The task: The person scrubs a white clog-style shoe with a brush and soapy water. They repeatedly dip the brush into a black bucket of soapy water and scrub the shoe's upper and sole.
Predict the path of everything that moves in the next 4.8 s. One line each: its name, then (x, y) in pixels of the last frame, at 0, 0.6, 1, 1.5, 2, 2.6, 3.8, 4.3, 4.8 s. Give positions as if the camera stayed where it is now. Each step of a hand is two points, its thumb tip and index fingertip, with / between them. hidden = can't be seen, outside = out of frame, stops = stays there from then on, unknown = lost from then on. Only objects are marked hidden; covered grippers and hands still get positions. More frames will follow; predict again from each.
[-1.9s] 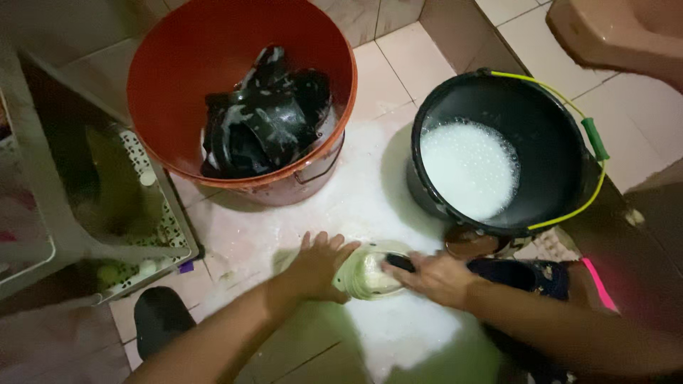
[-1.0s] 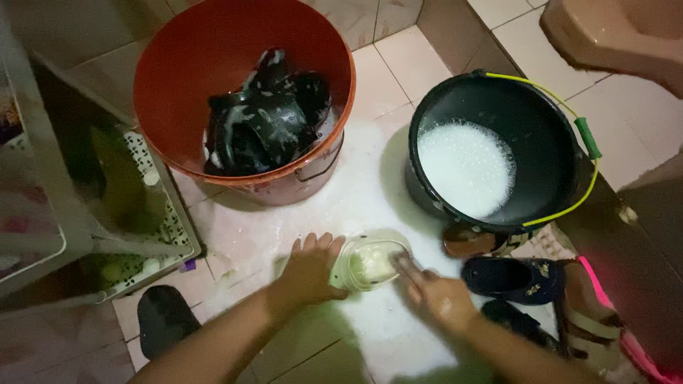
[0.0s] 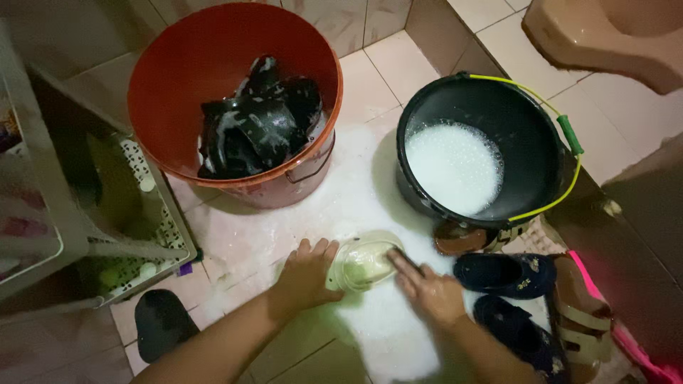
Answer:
white clog shoe: (339, 268) (333, 271) (329, 257) (320, 252) (308, 258) (329, 264) (301, 270) (307, 266) (318, 257)
dark scrub brush: (404, 263) (418, 208) (480, 157) (451, 183) (303, 240) (369, 225) (328, 245) (345, 238) (371, 229)
left hand: (339, 299)/(335, 246) (307, 292)/(275, 255) (308, 265)/(288, 242) (310, 273)/(291, 218) (312, 269)/(313, 223) (329, 287)/(316, 228) (286, 298)/(286, 241) (295, 292)/(289, 232) (309, 291)/(295, 221)
right hand: (395, 287)/(387, 260) (446, 202)/(429, 207) (465, 160)/(479, 171) (445, 185)/(450, 181) (333, 263)/(317, 231) (369, 229)/(361, 208) (342, 254)/(334, 229) (353, 244)/(348, 223) (371, 229)/(366, 211)

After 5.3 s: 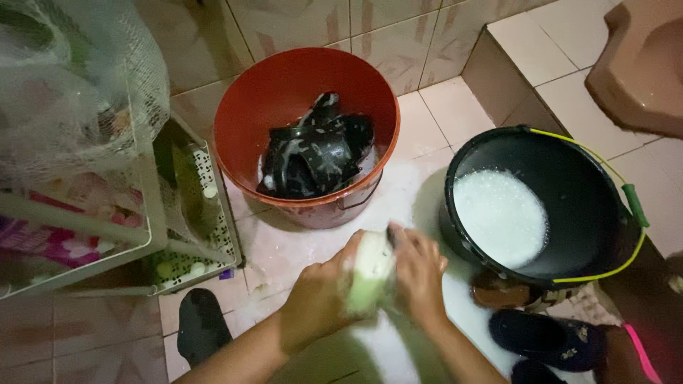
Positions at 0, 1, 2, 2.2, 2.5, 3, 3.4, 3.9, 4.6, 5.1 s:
white clog shoe: (369, 273) (357, 261) (355, 266) (376, 264) (365, 270) (372, 264) (378, 262) (374, 265) (374, 256) (376, 252)
dark scrub brush: (392, 241) (369, 255) (361, 245) (342, 288) (370, 245) (389, 264) (488, 170) (489, 196) (490, 220) (494, 215)
left hand: (368, 308)/(356, 228) (361, 290)/(346, 225) (346, 286)/(344, 237) (339, 280)/(341, 234) (347, 290)/(346, 241) (361, 294)/(339, 241) (367, 281)/(334, 229) (346, 283)/(335, 235) (355, 277)/(347, 217) (320, 275)/(369, 223)
right hand: (394, 254)/(388, 228) (381, 265)/(382, 239) (361, 265)/(359, 236) (349, 286)/(347, 257) (366, 256)/(364, 231) (375, 268)/(372, 241) (496, 179)/(491, 170) (488, 216)/(491, 232) (484, 222)/(489, 231) (486, 224)/(489, 230)

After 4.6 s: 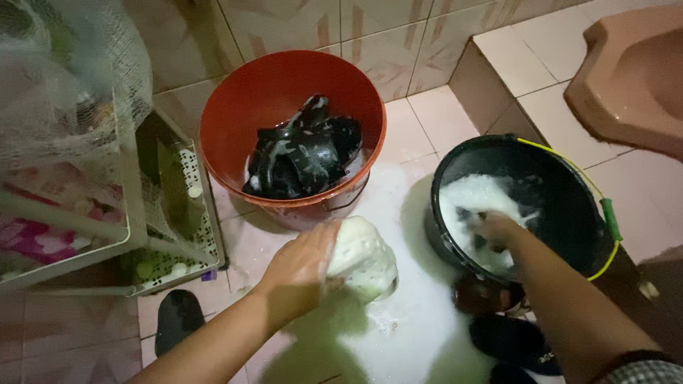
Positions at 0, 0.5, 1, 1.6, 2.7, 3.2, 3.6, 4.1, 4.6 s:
white clog shoe: (361, 259) (362, 255) (362, 266) (359, 260) (345, 268) (347, 263) (353, 263) (347, 275) (333, 273)
dark scrub brush: (476, 224) (480, 220) (483, 216) (397, 236) (378, 244) (354, 270) (354, 266) (375, 249) (373, 263)
left hand: (342, 280)/(334, 220) (306, 278)/(356, 227) (309, 290)/(356, 263) (350, 309)/(340, 246) (332, 308)/(323, 277) (321, 306)/(319, 270) (333, 309)/(321, 272) (325, 326)/(320, 277) (294, 312)/(296, 269)
right hand: (471, 226)/(475, 235) (473, 228)/(476, 234) (473, 224)/(476, 225) (412, 233)/(398, 216) (392, 244)/(390, 226) (375, 273)/(373, 261) (362, 281)/(355, 256) (363, 270)/(356, 249) (381, 279)/(373, 255)

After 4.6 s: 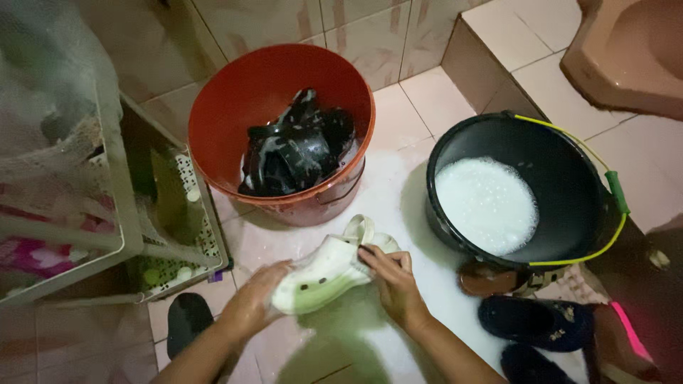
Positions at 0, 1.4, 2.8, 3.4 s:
white clog shoe: (330, 271) (307, 270) (302, 294) (282, 284)
dark scrub brush: (368, 257) (350, 287) (338, 320) (298, 320)
left hand: (294, 312)/(292, 270) (337, 303)/(256, 239) (286, 277)/(314, 269) (238, 277)/(304, 275)
right hand: (378, 272)/(368, 249) (361, 297)/(347, 272) (335, 327)/(328, 304) (296, 337)/(280, 311)

